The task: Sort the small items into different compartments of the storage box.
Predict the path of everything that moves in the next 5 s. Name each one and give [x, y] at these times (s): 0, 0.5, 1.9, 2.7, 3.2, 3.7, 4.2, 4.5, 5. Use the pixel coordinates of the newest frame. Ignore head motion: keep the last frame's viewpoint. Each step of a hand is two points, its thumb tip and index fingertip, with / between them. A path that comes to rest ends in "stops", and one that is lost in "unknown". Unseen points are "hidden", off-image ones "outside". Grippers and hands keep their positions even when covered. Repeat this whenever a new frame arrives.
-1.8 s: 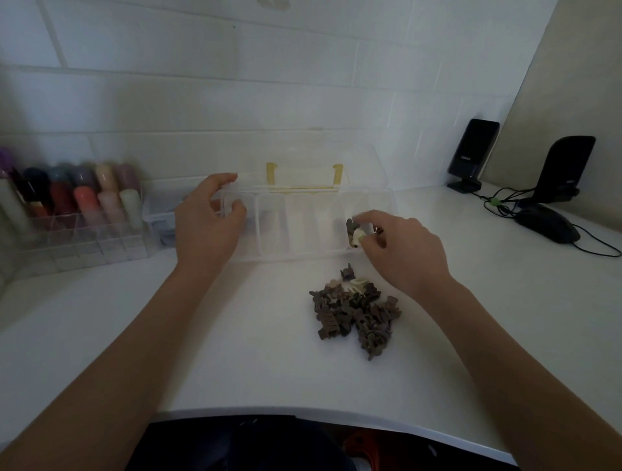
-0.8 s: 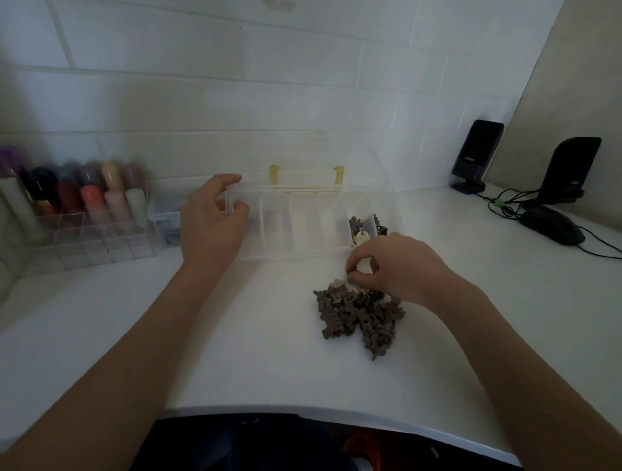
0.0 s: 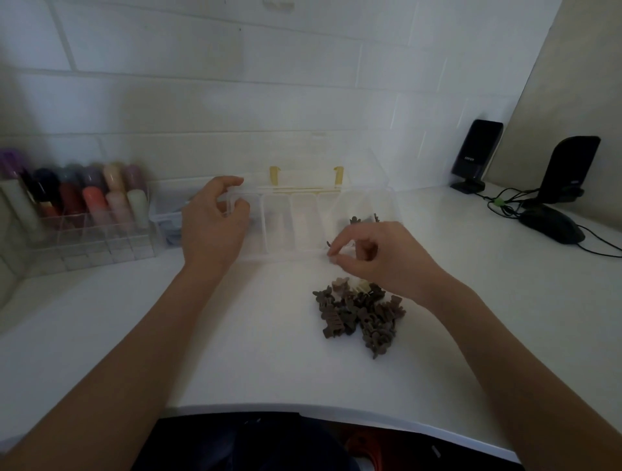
clear compartment storage box with yellow handle: [310, 220] [310, 220] [310, 219] [311, 219] [310, 218] [330, 227] [327, 228] [321, 225] [321, 225]
pinkish beige hair clip: [340, 285] [337, 284] [359, 244] stops
cream openwork claw clip: [363, 286] [363, 286] [363, 286] [354, 251] [389, 203] [327, 231] [295, 250] stops
taupe flower hair clip: [321, 296] [321, 296] [321, 296] [321, 296] [321, 296] [321, 296] [321, 296] [319, 294] [331, 283]
left hand: [241, 200]/[243, 180] [239, 199]/[242, 179] [241, 204]/[245, 181] [241, 202]/[244, 179] [239, 203]/[244, 180] [253, 207]/[261, 184] [249, 208]/[258, 185] [245, 207]/[252, 185] [245, 207]/[252, 185]
right hand: [332, 254]/[332, 254] [329, 283]/[332, 282] [339, 252]/[351, 268] [348, 263]/[350, 245] [389, 206]/[385, 193] [329, 235]/[327, 212] [364, 207]/[363, 232] [310, 283]/[307, 284] [308, 288]/[322, 291]

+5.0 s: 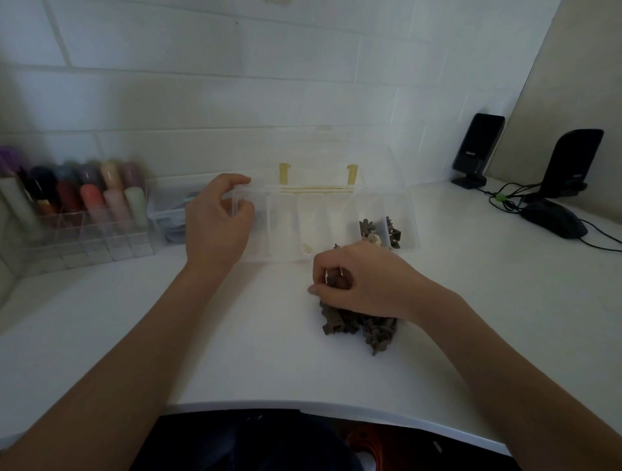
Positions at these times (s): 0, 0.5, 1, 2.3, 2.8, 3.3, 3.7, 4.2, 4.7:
clear compartment storage box with yellow handle: [321, 221] [313, 221] [310, 221] stops
taupe flower hair clip: [330, 280] [383, 196] [351, 220] stops
brown flower hair clip: hidden hidden hidden hidden [335, 288] [340, 286] [326, 253] [373, 207] [382, 219]
left hand: [244, 204]/[250, 182] [231, 200]/[237, 177] stops
right hand: [308, 284]/[322, 287] [390, 187]/[381, 190] [354, 210]/[361, 215] [319, 316]/[318, 300] [332, 266]/[312, 262] [328, 294]/[333, 286] [322, 266]/[328, 250] [372, 218]/[379, 214] [392, 210]/[381, 210]

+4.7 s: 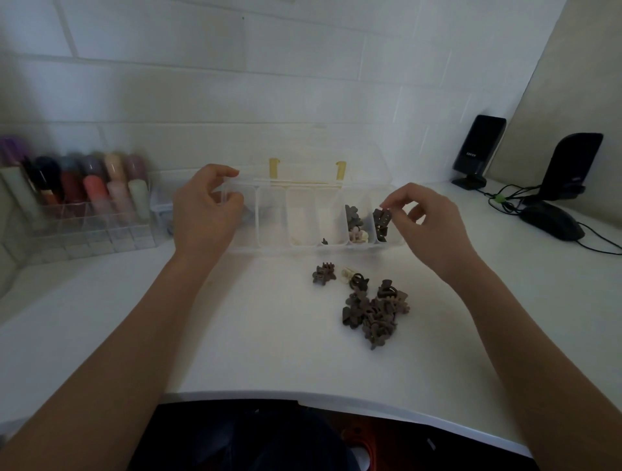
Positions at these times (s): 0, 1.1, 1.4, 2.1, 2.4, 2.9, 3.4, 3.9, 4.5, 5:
clear compartment storage box with yellow handle: [309, 214] [311, 215] [315, 217] [315, 216] [316, 217] [314, 215] [313, 215] [313, 214] [324, 216] [325, 219]
gray-brown flower hair clip: [321, 276] [321, 277] [335, 230] [361, 206] [358, 217] [358, 217] [358, 217] hidden hidden hidden
cream looped claw clip: [348, 275] [348, 275] [348, 275] [348, 275] [348, 275] [344, 270] [346, 267] [346, 225] [339, 220] [349, 212]
left hand: [234, 195]/[240, 174] [236, 193]/[241, 175] [237, 195]/[242, 179] [241, 195]/[245, 178] [241, 195]/[245, 177] [240, 192]/[245, 177] [243, 194]/[245, 178] [242, 197]/[246, 179] [250, 197]/[254, 181] [255, 212]/[257, 188]
right hand: [394, 208]/[382, 208] [325, 272]/[309, 262] [330, 236]/[345, 234] [371, 212]/[365, 198] [384, 221]/[360, 204] [340, 257]/[336, 264] [337, 259]/[336, 249] [344, 214]/[344, 221] [343, 215]/[341, 213] [353, 208]/[355, 207]

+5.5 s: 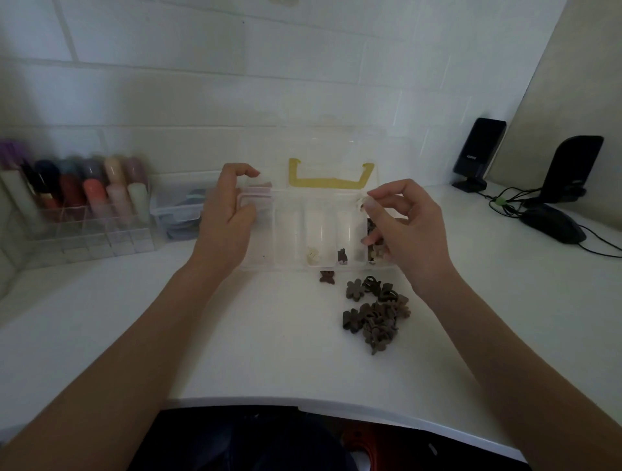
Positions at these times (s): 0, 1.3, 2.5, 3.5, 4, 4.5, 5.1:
cream looped claw clip: [363, 201] [325, 250] [314, 242] stops
small reddish brown claw clip: [327, 277] [327, 277] [327, 277] [336, 217] [346, 245] stops
gray flower hair clip: [355, 289] [355, 289] [355, 289] [355, 289] [355, 289] [353, 297] [324, 227]
left hand: [245, 214]/[257, 178] [249, 213]/[260, 180] [249, 213]/[259, 179] [244, 213]/[255, 179] [248, 216]/[258, 182] [244, 211]/[253, 180] [265, 215]/[275, 186]
right hand: [369, 198]/[374, 199] [346, 247]/[322, 234] [314, 244]/[318, 222] [333, 219]/[331, 213] [343, 228]/[340, 225] [325, 288]/[354, 283] [330, 227]/[318, 220]

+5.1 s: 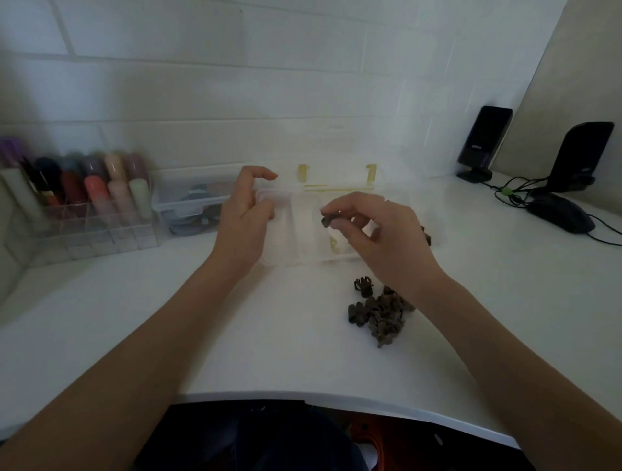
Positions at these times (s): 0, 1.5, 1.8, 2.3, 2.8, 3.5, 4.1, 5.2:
clear compartment storage box with yellow handle: [343, 222] [360, 227] [350, 222] [331, 222] [328, 222] [333, 214] [327, 211] [328, 211]
gray flower hair clip: [328, 220] [321, 248] [323, 223] [378, 223] [376, 207] stops
dark openwork claw clip: [363, 286] [363, 286] [363, 286] [363, 286] [363, 286] [341, 250] [328, 229] [288, 227]
pile of brown hair clips: [380, 315] [380, 315] [380, 315] [380, 315] [376, 311] [301, 302] stops
left hand: [268, 209]/[277, 180] [276, 213]/[289, 181] [271, 204]/[281, 180] [251, 207]/[260, 180] [252, 205]/[258, 180] [257, 197]/[267, 176] [250, 196]/[262, 168] [251, 193]/[261, 168]
right hand: [334, 220]/[322, 213] [310, 243]/[322, 238] [323, 219]/[329, 222] [377, 202]/[371, 198] [359, 308]/[335, 265] [305, 273]/[284, 273] [328, 241]/[308, 229] [314, 250]/[307, 254]

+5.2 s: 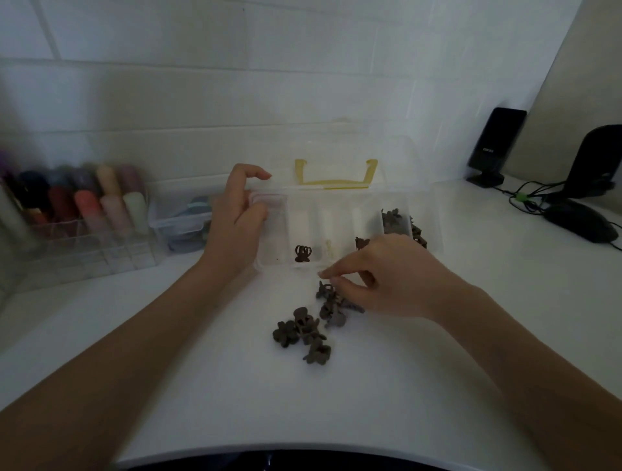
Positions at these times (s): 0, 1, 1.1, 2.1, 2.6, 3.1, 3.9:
clear compartment storage box with yellow handle: [340, 226] [344, 227] [349, 228] [355, 232] [370, 240] [365, 235] [354, 231]
dark taupe hair clip: [325, 289] [321, 228] [291, 235] [287, 262] [297, 265] [319, 264] hidden
left hand: [256, 208]/[267, 180] [262, 205]/[273, 183] [269, 202]/[279, 182] [269, 206]/[282, 185] [279, 213]/[296, 184] [279, 209]/[294, 183] [263, 203]/[279, 181]
right hand: [327, 271]/[318, 274] [322, 232]/[320, 217] [297, 242]/[296, 236] [305, 261]/[295, 241] [291, 259]/[290, 249] [294, 269]/[304, 264] [309, 309]/[302, 290]

